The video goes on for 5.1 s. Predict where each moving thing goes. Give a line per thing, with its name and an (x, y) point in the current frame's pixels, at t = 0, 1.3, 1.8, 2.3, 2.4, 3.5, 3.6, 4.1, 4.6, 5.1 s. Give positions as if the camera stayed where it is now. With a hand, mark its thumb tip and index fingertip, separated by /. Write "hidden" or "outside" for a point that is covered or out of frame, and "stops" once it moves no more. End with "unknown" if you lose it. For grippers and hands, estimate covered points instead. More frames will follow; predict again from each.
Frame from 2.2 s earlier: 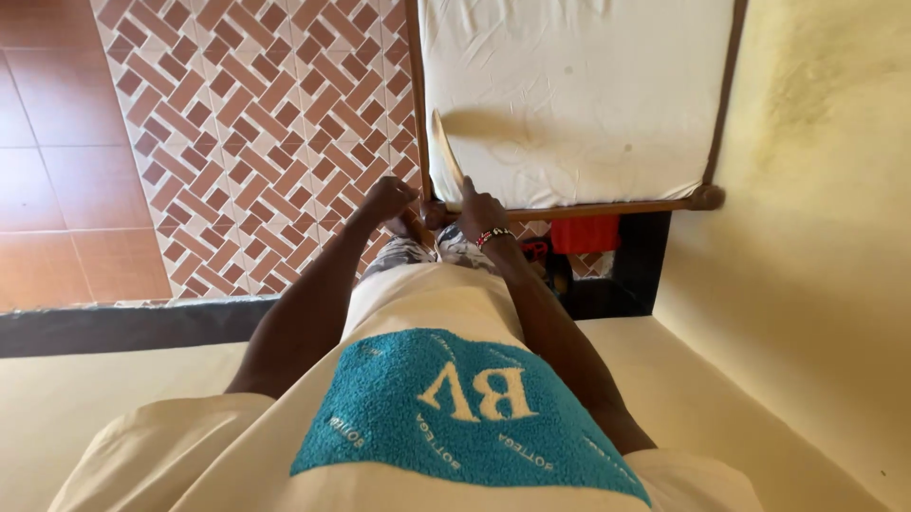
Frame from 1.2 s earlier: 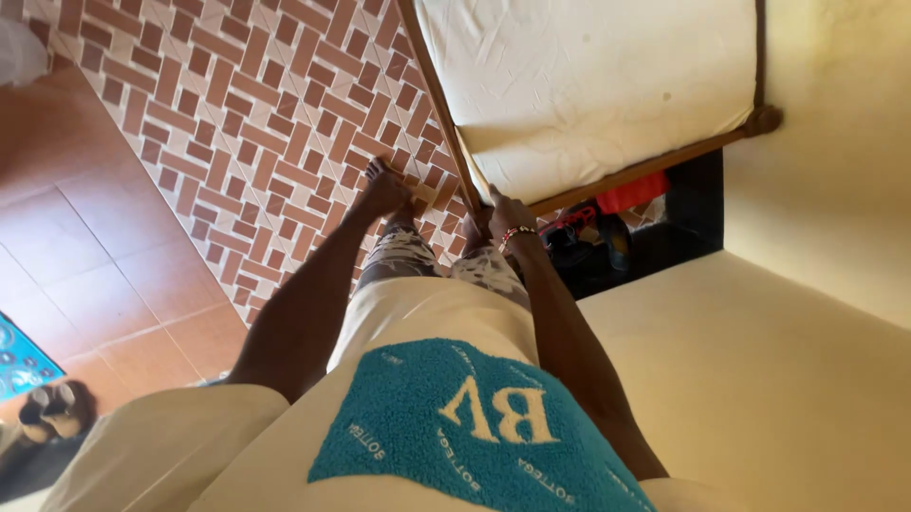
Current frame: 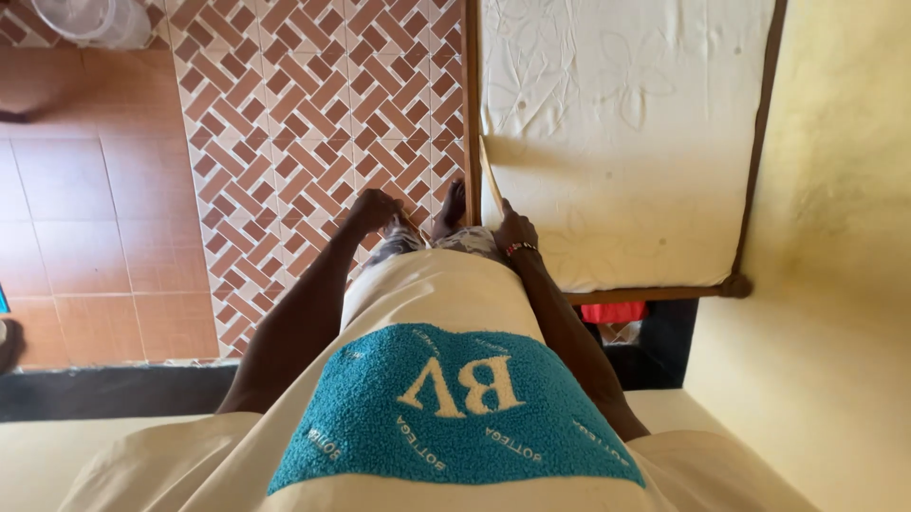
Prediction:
flat wooden spatula: (491, 176) (495, 188) (489, 193) (488, 202) (487, 193) (494, 165) (493, 166) (485, 163) (486, 175) (491, 196)
left hand: (400, 202)/(392, 214) (414, 207)/(408, 215) (415, 207)/(410, 215) (424, 204)/(414, 212) (428, 203)/(417, 210) stops
right hand: (498, 225)/(504, 195) (505, 236)/(508, 208) (497, 237)/(501, 208) (500, 242)/(502, 217) (499, 235)/(501, 219) (507, 208)/(505, 188) (506, 209)/(504, 190) (495, 203)/(496, 184) (499, 217)/(499, 203) (502, 235)/(503, 216)

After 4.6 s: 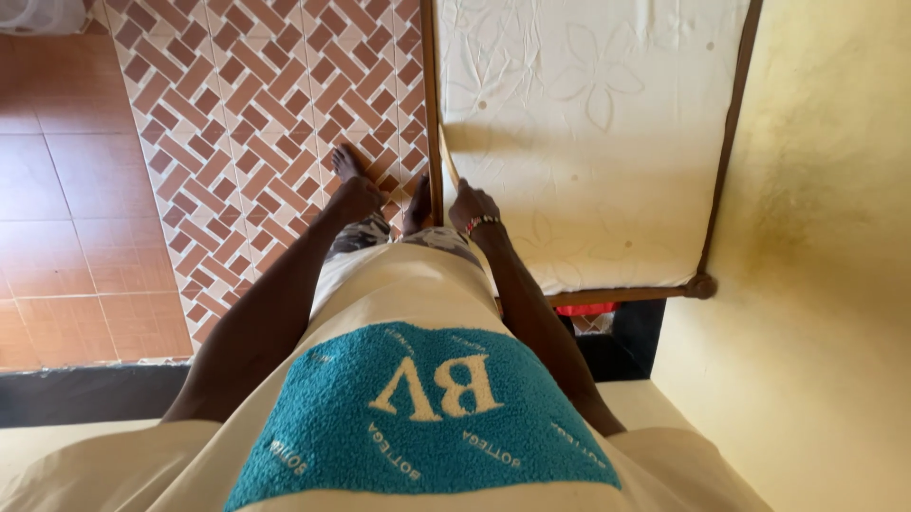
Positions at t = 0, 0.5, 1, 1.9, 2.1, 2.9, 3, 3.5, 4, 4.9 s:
flat wooden spatula: (450, 161) (455, 182) (453, 190) (459, 192) (456, 200) (450, 225) (451, 239) (468, 186) (476, 147) (450, 170)
left hand: (388, 196)/(379, 202) (392, 198)/(381, 202) (394, 199)/(382, 201) (390, 217)/(381, 223) (388, 216)/(379, 220) (385, 209)/(372, 219) (385, 209)/(373, 216) (384, 216)/(376, 221) (376, 201)/(368, 207) (377, 183)/(368, 187)
right hand: (464, 204)/(465, 189) (466, 223)/(469, 203) (465, 229)/(468, 202) (461, 235)/(469, 214) (462, 237)/(468, 220) (445, 258)/(460, 244) (446, 264)/(460, 255) (484, 235)/(485, 213) (487, 196)/(490, 167) (465, 204)/(467, 194)

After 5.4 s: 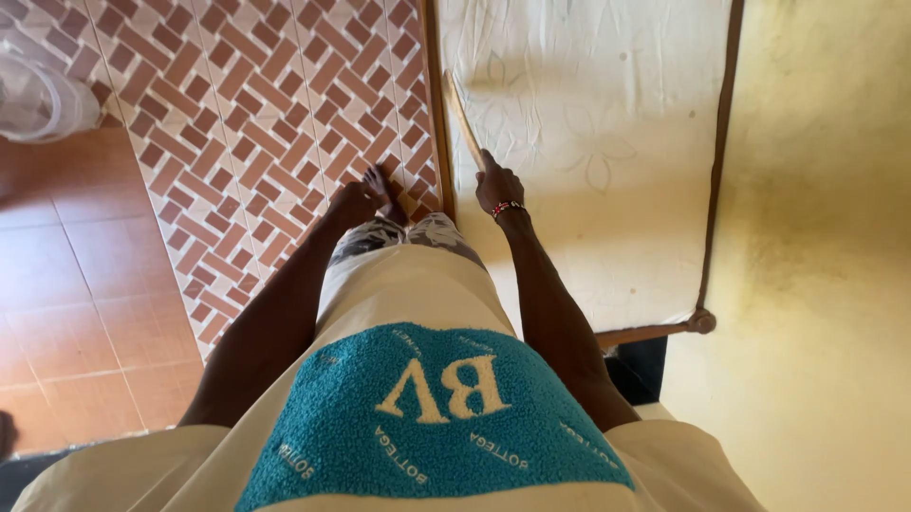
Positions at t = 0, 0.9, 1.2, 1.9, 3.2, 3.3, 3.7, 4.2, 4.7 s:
flat wooden spatula: (467, 127) (475, 152) (472, 133) (491, 24) (472, 67) (473, 89) (473, 112) (463, 113) (437, 125)
left hand: (386, 198)/(379, 203) (385, 181)/(376, 189) (405, 147)/(393, 151) (398, 150)/(386, 156) (419, 149)/(407, 152) (420, 146)/(409, 150) (414, 143)/(402, 147) (424, 149)/(413, 146) (446, 154)/(430, 153)
right hand: (482, 172)/(486, 148) (487, 195)/(491, 173) (477, 174)/(489, 165) (508, 81)/(511, 59) (484, 108)/(486, 100) (483, 132)/(486, 120) (487, 153)/(488, 139) (471, 154)/(477, 143) (455, 170)/(457, 153)

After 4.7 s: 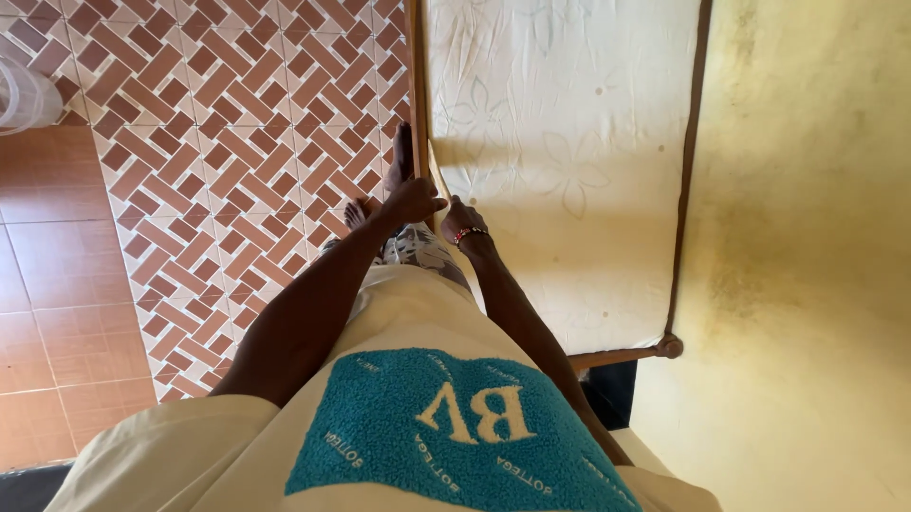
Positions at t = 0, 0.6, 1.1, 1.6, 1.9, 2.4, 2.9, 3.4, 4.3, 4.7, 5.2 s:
flat wooden spatula: (440, 176) (472, 199) (478, 203) (466, 209) (470, 210) (447, 213) (446, 215) (436, 217) (448, 195) (465, 197) (469, 204)
left hand: (446, 203)/(430, 200) (390, 191)/(381, 187) (422, 204)/(419, 204) (411, 205)/(407, 203) (404, 232)/(393, 227) (428, 238)/(412, 243) (404, 219)/(389, 228) (405, 224)/(391, 239) (399, 195)/(407, 212) (401, 223)/(405, 230) (391, 213)/(395, 223)
right hand: (454, 221)/(456, 203) (490, 238)/(491, 222) (492, 236)/(493, 219) (479, 245)/(477, 230) (485, 250)/(482, 229) (461, 261)/(460, 232) (463, 263)/(459, 233) (459, 252)/(452, 232) (468, 235)/(463, 212) (485, 234)/(482, 212) (489, 229)/(481, 216)

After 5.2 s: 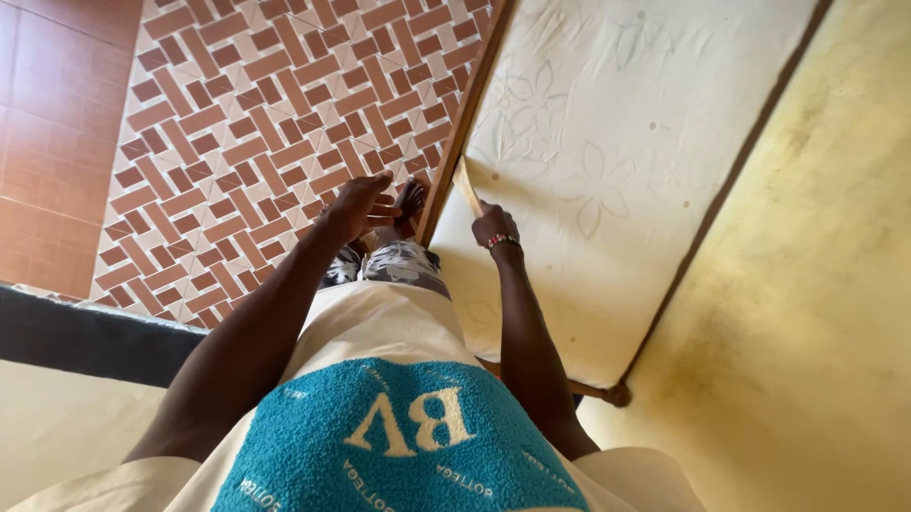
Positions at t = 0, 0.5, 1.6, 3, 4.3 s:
flat wooden spatula: (468, 189) (469, 193) (457, 203) (446, 204) (463, 189)
left hand: (387, 171)/(388, 183) (387, 166)/(394, 175) (362, 154)/(377, 185) (461, 229)/(446, 242) (420, 209)/(417, 220)
right hand: (480, 221)/(476, 206) (480, 220)/(474, 206) (460, 233)/(463, 220) (432, 246)/(437, 251) (462, 224)/(470, 206)

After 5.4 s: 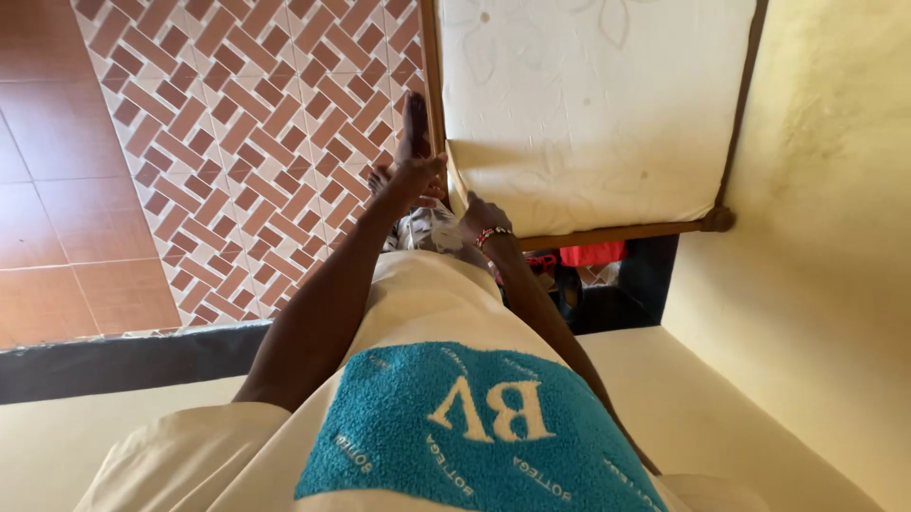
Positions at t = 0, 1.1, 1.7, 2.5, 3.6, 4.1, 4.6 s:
flat wooden spatula: (458, 181) (477, 218) (471, 208) (456, 201) (480, 174) (469, 153) (469, 98)
left hand: (446, 156)/(445, 172) (379, 130)/(406, 152) (404, 123)/(421, 148) (483, 217)/(480, 219) (482, 197)/(460, 218) (433, 180)/(426, 193) (325, 154)/(322, 174)
right hand: (470, 219)/(471, 200) (486, 244)/(488, 240) (457, 240)/(478, 234) (454, 239)/(460, 228) (494, 225)/(500, 198) (483, 198)/(487, 172) (481, 147)/(491, 121)

